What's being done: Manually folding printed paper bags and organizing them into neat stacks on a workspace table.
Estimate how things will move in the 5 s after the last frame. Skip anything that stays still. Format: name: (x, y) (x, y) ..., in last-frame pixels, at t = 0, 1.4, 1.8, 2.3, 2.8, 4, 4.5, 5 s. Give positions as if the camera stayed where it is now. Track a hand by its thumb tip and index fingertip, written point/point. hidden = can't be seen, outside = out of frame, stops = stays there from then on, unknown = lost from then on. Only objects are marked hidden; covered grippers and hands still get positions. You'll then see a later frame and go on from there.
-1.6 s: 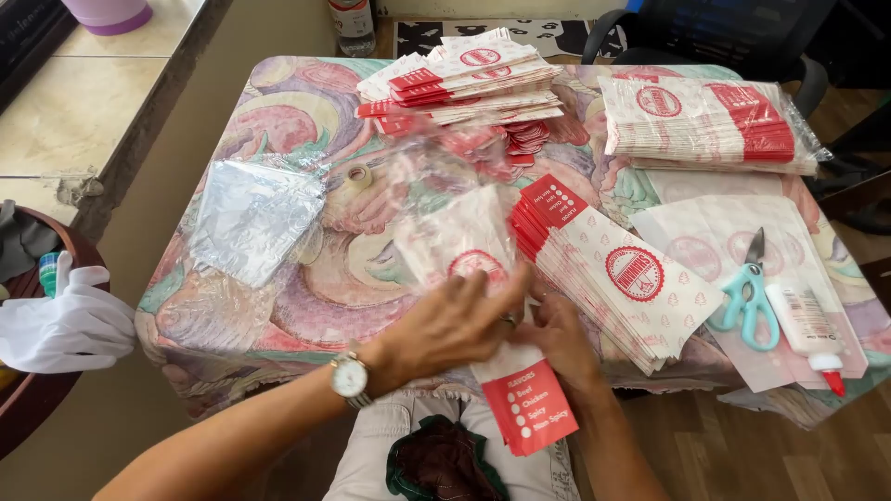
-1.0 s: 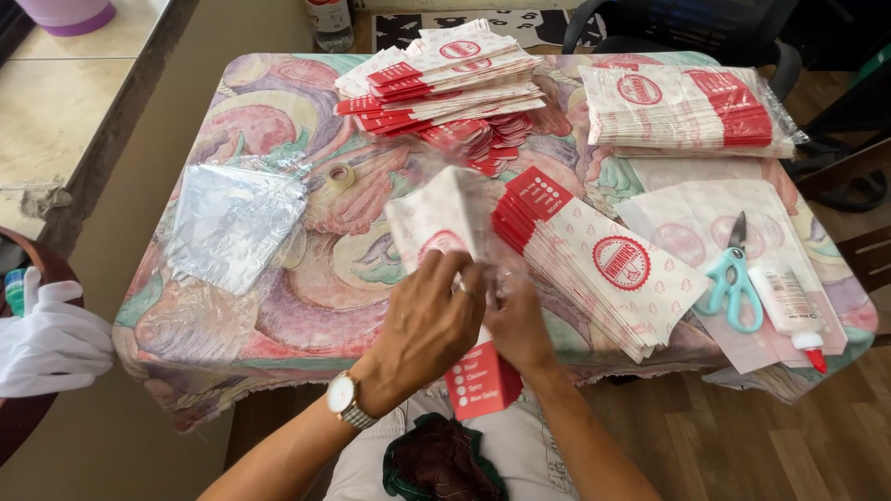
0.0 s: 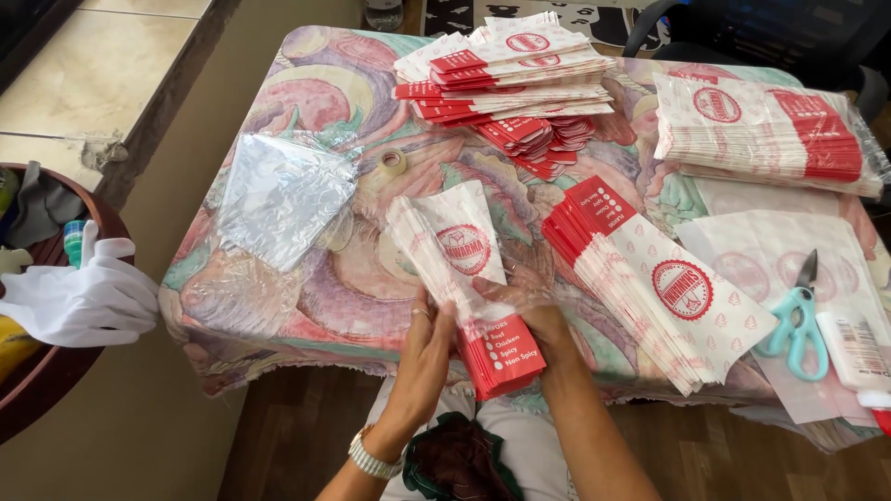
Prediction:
stack of red and white paper bags: (471, 288) (438, 283) (443, 280) (440, 278) (446, 271) stops
stack of red and white paper bags: (654, 281) (654, 281) (654, 281) (654, 281) (640, 275) (629, 248) (628, 251) (636, 253)
clear plastic bag: (466, 264) (435, 262) (439, 256) (455, 254) (440, 245) stops
left hand: (456, 296)/(424, 278) (459, 254)/(466, 250) (479, 239)/(479, 237) (467, 248)/(460, 238) (614, 207)/(638, 176) (549, 254)/(572, 220) (551, 250)/(575, 213) (556, 229)/(576, 214)
right hand: (482, 288)/(472, 273) (470, 303)/(463, 268) (485, 301)/(472, 259) (586, 296)/(578, 281) (646, 273)/(657, 238) (619, 285)/(638, 233) (636, 311)/(680, 218) (677, 303)/(738, 253)

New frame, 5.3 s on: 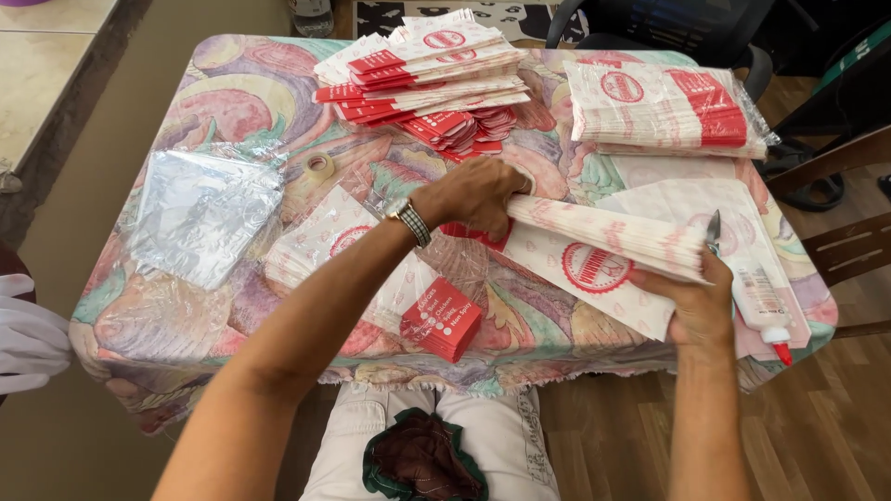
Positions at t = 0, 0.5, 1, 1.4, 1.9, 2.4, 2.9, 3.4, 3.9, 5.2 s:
stack of red and white paper bags: (578, 248) (632, 322) (610, 340) (549, 323) (565, 336) (557, 342) (535, 354) (555, 313) (533, 338) (530, 331)
left hand: (497, 231)/(504, 212) (543, 287)/(591, 199) (475, 252)/(488, 252) (452, 236)/(463, 231) (468, 229)/(494, 227) (454, 237)/(490, 234) (477, 226)/(489, 230) (495, 240)/(470, 224) (441, 215)/(436, 229) (483, 236)/(481, 228)
right hand: (630, 279)/(652, 241) (694, 365)/(716, 306) (656, 389)/(654, 351) (600, 367)/(604, 337) (609, 378)/(628, 357) (623, 388)/(634, 361) (650, 400)/(615, 388) (586, 338)/(614, 314) (608, 396)/(615, 372) (606, 367)/(612, 355)

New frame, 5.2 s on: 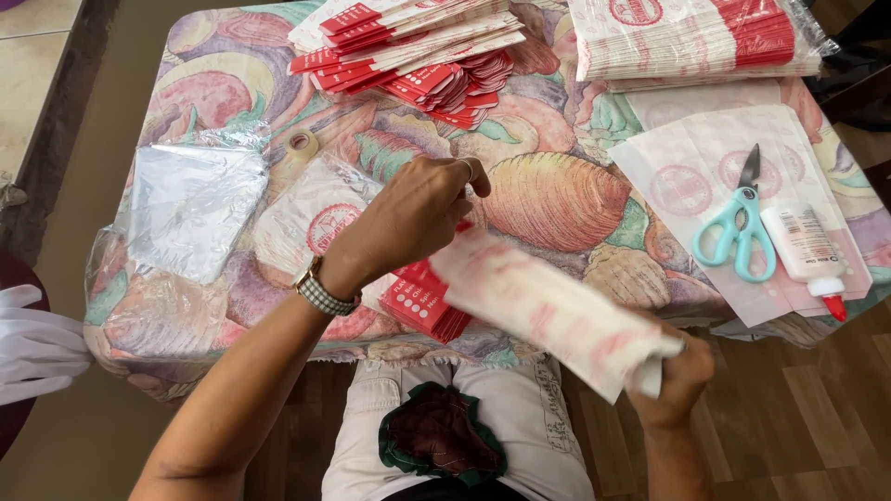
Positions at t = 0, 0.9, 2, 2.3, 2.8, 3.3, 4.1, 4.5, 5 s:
stack of red and white paper bags: (536, 303) (542, 278) (537, 275) (541, 277) (511, 257) (490, 253) (459, 240) (442, 224) (440, 231)
clear plastic bag: (355, 220) (358, 219) (355, 219) (355, 219) (365, 222) (350, 220) (340, 231) (331, 226) (331, 237)
left hand: (469, 206)/(467, 198) (458, 212)/(443, 193) (433, 217)/(441, 220) (426, 197)/(439, 176) (454, 224)/(472, 216) (454, 214)/(468, 212) (456, 230)/(473, 228) (450, 218)/(419, 202) (425, 232)/(404, 240)
right hand: (620, 337)/(627, 324) (572, 315)/(610, 285) (574, 317)/(641, 269) (572, 317)/(641, 266) (550, 295)/(612, 250) (528, 295)/(583, 237) (489, 270)/(542, 230) (480, 250)/(536, 209) (489, 252)/(544, 207)

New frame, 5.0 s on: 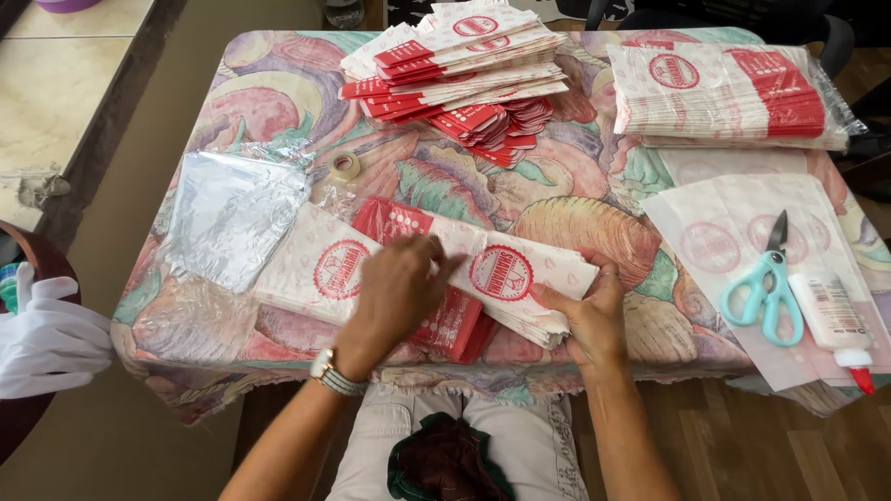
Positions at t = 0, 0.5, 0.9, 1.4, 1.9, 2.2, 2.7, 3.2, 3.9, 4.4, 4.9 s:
stack of red and white paper bags: (362, 285) (362, 285) (362, 285) (427, 256) (531, 233) (482, 234) (449, 233) (419, 260) (406, 241) (401, 188) (440, 145)
stack of red and white paper bags: (473, 264) (443, 245) (434, 235) (471, 171) (455, 166) (395, 156) (364, 194) (328, 222) (329, 212) (313, 211) (399, 239)
clear plastic bag: (369, 260) (364, 255) (370, 255) (416, 213) (484, 228) (438, 218) (409, 227) (375, 247) (375, 231) (365, 205) (427, 185)
left hand: (462, 264)/(439, 270) (458, 262)/(455, 252) (456, 227)/(449, 183) (485, 200)/(455, 161) (461, 201)/(443, 158) (398, 141)/(394, 121) (361, 198)/(349, 162) (343, 185)/(330, 166) (311, 180)/(114, 44) (371, 158)/(331, 108) (305, 164)/(313, 142)
right hand: (522, 290)/(577, 252) (492, 268)/(542, 235) (499, 257)/(545, 208) (523, 313)/(562, 173) (535, 228)/(601, 179) (425, 121)/outside (332, 188)/outside (313, 230)/(272, 116) (410, 217)/(394, 89) (479, 141)/outside (505, 214)/(541, 164)

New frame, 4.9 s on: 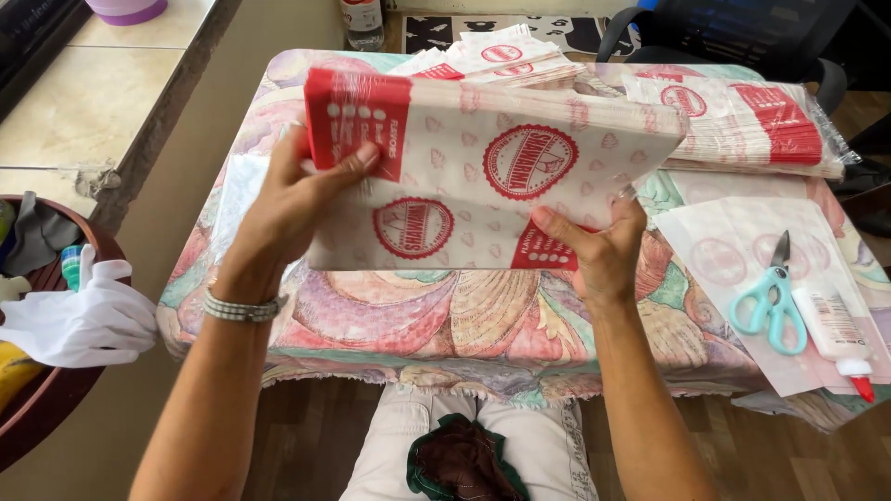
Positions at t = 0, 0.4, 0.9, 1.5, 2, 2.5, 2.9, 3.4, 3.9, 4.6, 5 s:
stack of red and white paper bags: (494, 146) (504, 186) (492, 200) (534, 207) (554, 212) (555, 203) (553, 205) (561, 200) (560, 201) (548, 201) (551, 198)
stack of red and white paper bags: (445, 230) (470, 266) (508, 260) (576, 229) (648, 209) (635, 212) (636, 205) (630, 212) (635, 206) (647, 191) (649, 191)
clear plastic bag: (473, 184) (486, 226) (500, 232) (557, 217) (599, 211) (593, 209) (594, 207) (598, 206) (598, 204) (592, 197) (594, 196)
left hand: (377, 157)/(380, 142) (418, 199)/(407, 194) (439, 215)/(434, 233) (498, 286)/(514, 214) (610, 185)/(561, 145) (604, 157)/(567, 139) (591, 213)/(609, 61) (563, 135)/(551, 101) (585, 143)/(578, 66) (630, 181)/(600, 69) (604, 171)/(600, 94)
right hand: (538, 213)/(571, 171) (553, 230)/(583, 197) (472, 289)/(532, 219) (548, 270)/(565, 236) (628, 180)/(696, 52) (604, 200)/(628, 105) (591, 192)/(646, 94) (587, 118)/(597, 128) (607, 128)/(630, 122) (617, 248)/(616, 251) (558, 276)/(583, 258)

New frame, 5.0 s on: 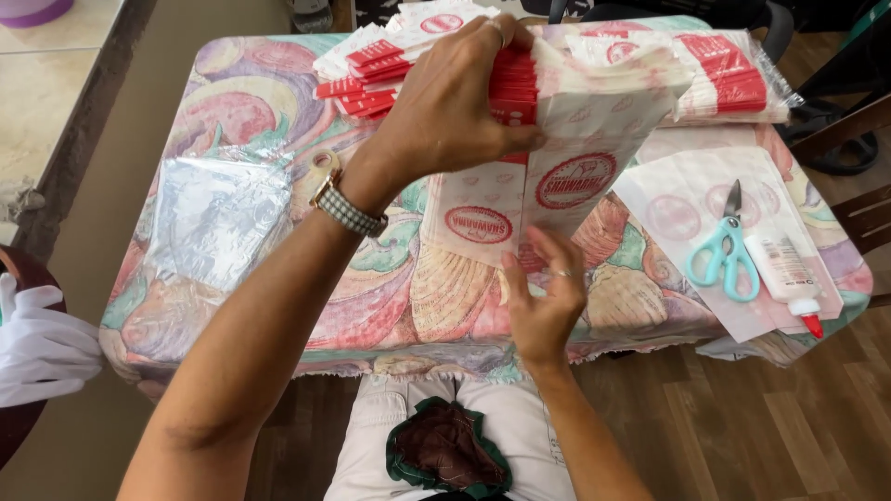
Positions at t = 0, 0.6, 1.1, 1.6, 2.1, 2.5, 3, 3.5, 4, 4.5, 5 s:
stack of red and white paper bags: (483, 174) (482, 170) (482, 182) (470, 182) (471, 215) (481, 256) (487, 256) (480, 252) (481, 254) (485, 262) (482, 265)
stack of red and white paper bags: (585, 156) (585, 160) (563, 166) (567, 160) (495, 117) (486, 171) (479, 192) (478, 193) (483, 192) (479, 201) (470, 201)
clear plastic bag: (529, 167) (527, 165) (521, 176) (516, 172) (484, 163) (484, 213) (484, 226) (479, 223) (483, 227) (484, 231) (475, 232)
left hand: (537, 139)/(521, 57) (547, 161)/(546, 39) (551, 172)/(543, 6) (527, 138)/(543, 26) (402, 110)/(391, 112) (419, 206)/(402, 183) (443, 187)/(421, 144) (479, 232)/(474, 190) (432, 173)/(421, 131) (422, 183)/(422, 170) (409, 198)/(404, 190)
right hand: (508, 253)/(531, 232) (521, 259)/(534, 242) (534, 172)/(567, 61) (567, 187)/(705, 113) (590, 197)/(586, 166) (543, 221)/(575, 181) (525, 194)/(590, 141) (494, 220)/(516, 182) (578, 180)/(586, 171) (524, 187)/(522, 180) (403, 310)/(416, 253)

